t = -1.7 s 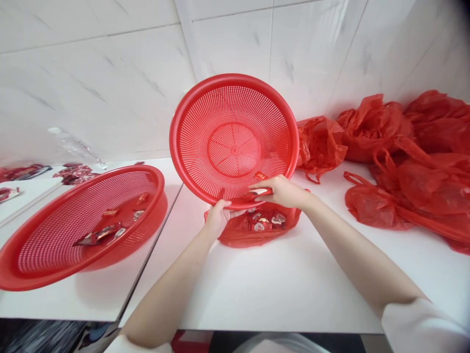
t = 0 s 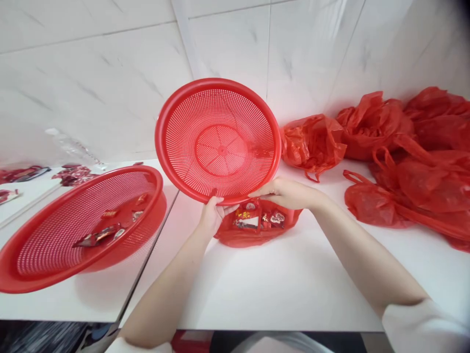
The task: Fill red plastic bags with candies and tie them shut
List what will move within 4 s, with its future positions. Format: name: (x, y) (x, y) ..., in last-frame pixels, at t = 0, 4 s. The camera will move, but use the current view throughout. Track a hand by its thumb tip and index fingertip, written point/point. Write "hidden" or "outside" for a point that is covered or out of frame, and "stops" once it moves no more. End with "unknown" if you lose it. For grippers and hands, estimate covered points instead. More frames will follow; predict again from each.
red plastic colander: (218, 142) (60, 207)
right hand: (263, 200)/(242, 205) (234, 193)/(227, 176)

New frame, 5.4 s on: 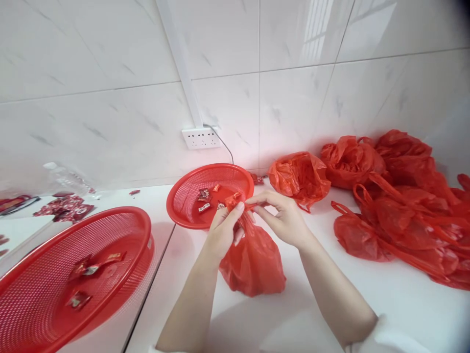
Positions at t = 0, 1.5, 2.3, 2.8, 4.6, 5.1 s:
red plastic bag: (251, 257) (263, 244) (257, 233) (258, 234) outside outside
left hand: (243, 203)/(250, 216) (243, 211)/(254, 198) (242, 206)/(251, 202) (241, 205)/(248, 208) (233, 208)/(232, 205) (234, 207)/(233, 206)
right hand: (258, 207)/(248, 204) (254, 209)/(254, 212) (273, 193)/(270, 191) (283, 187)/(283, 190) (443, 182)/(433, 179) (339, 172)/(330, 169)

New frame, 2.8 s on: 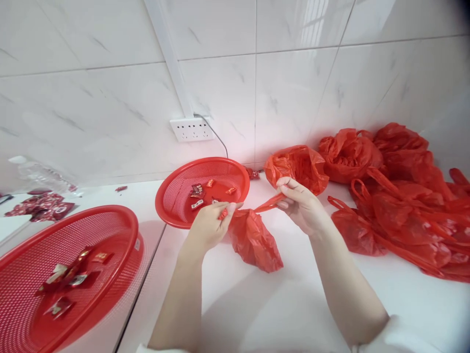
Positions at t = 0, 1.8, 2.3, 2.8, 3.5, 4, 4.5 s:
red plastic bag: (254, 238) outside outside outside hidden hidden hidden
red plastic bag: hidden hidden hidden (303, 180) (271, 210) (278, 205) (252, 221)
left hand: (235, 204)/(243, 206) (227, 207)/(226, 203) (228, 206)/(227, 204) (226, 208)/(228, 205) (255, 223)/(252, 209) (241, 209)/(237, 209) (250, 207)/(246, 206)
right hand: (282, 184)/(281, 187) (441, 177)/(430, 174) (338, 167)/(329, 164) (295, 173)/(296, 170) (299, 173)/(286, 172) (309, 176)/(304, 169) (263, 217)/(255, 218)

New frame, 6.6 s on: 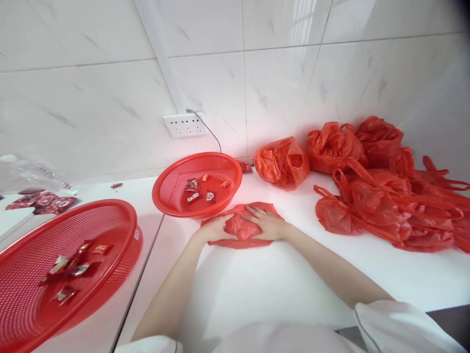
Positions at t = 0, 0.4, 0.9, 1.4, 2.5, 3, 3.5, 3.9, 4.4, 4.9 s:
red plastic colander: (198, 184) (198, 184) (199, 179) (217, 170) (213, 167) (188, 168) (238, 173) (200, 169) (202, 168) (203, 167)
dark red candy packet: (192, 183) (192, 183) (190, 164) (226, 192) (224, 191) (213, 191) (233, 197) (220, 197) stops
right hand: (251, 241)/(242, 215) (250, 240)/(243, 218) (248, 224)/(239, 219) (230, 221)/(230, 200) (232, 220)/(230, 206) (245, 207)/(238, 206) (233, 218)/(237, 201) (238, 214)/(231, 209) (232, 234)/(228, 223) (236, 213)/(233, 211)

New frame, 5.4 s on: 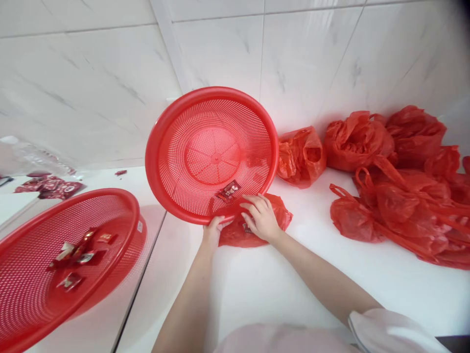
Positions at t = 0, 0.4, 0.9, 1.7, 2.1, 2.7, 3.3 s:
red plastic colander: (211, 156) (233, 158) (201, 154) (200, 150) (182, 152) (208, 143) (271, 140)
dark red candy packet: (231, 189) (243, 192) (228, 189) (247, 208) (248, 210) (251, 216) (251, 216)
left hand: (226, 215)/(226, 206) (230, 219)/(227, 206) (217, 214)/(215, 203) (216, 215)/(214, 207) (211, 213)/(209, 205) (215, 212)/(209, 202) (147, 224)/(135, 225)
right hand: (243, 214)/(240, 204) (234, 229)/(231, 211) (252, 206)/(246, 203) (248, 203)/(244, 210) (246, 208)/(244, 211) (259, 192)/(255, 192) (277, 184)/(271, 188)

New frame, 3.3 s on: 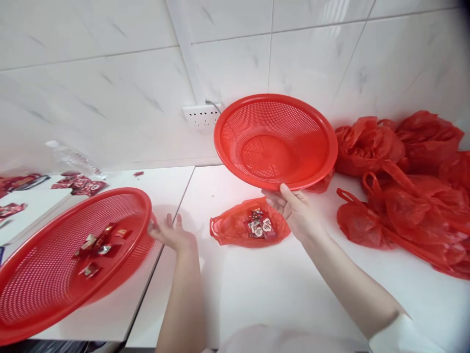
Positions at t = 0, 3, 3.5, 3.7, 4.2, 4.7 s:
red plastic colander: (73, 257) (194, 181) stops
red plastic colander: (275, 143) (83, 235) stops
red plastic bag: (251, 224) (251, 224) (251, 224) (251, 224) (257, 225) (267, 222)
left hand: (162, 219)/(152, 219) (220, 211)/(223, 210) (220, 211)/(223, 211) (221, 214)/(220, 213) (223, 222)/(216, 227) (249, 194)/(240, 203)

